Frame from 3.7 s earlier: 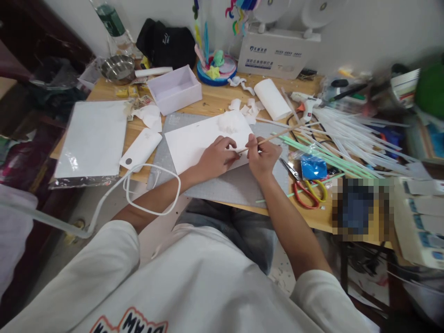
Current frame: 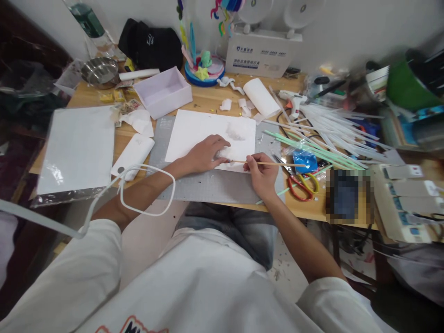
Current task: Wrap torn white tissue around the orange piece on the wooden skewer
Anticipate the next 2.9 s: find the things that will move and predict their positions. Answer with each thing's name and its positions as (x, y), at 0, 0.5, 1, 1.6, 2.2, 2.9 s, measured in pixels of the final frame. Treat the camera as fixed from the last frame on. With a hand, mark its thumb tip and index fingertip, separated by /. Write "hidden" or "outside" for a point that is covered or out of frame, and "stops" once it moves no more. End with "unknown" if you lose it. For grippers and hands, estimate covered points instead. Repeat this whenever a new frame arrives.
wooden skewer: (267, 164) (272, 161) (265, 159) (267, 160) (252, 166) (259, 165)
right hand: (248, 155)/(247, 163) (255, 152)/(253, 161) (246, 152)/(246, 159) (250, 152)/(249, 163) (240, 160)/(240, 168) (239, 158)/(238, 163)

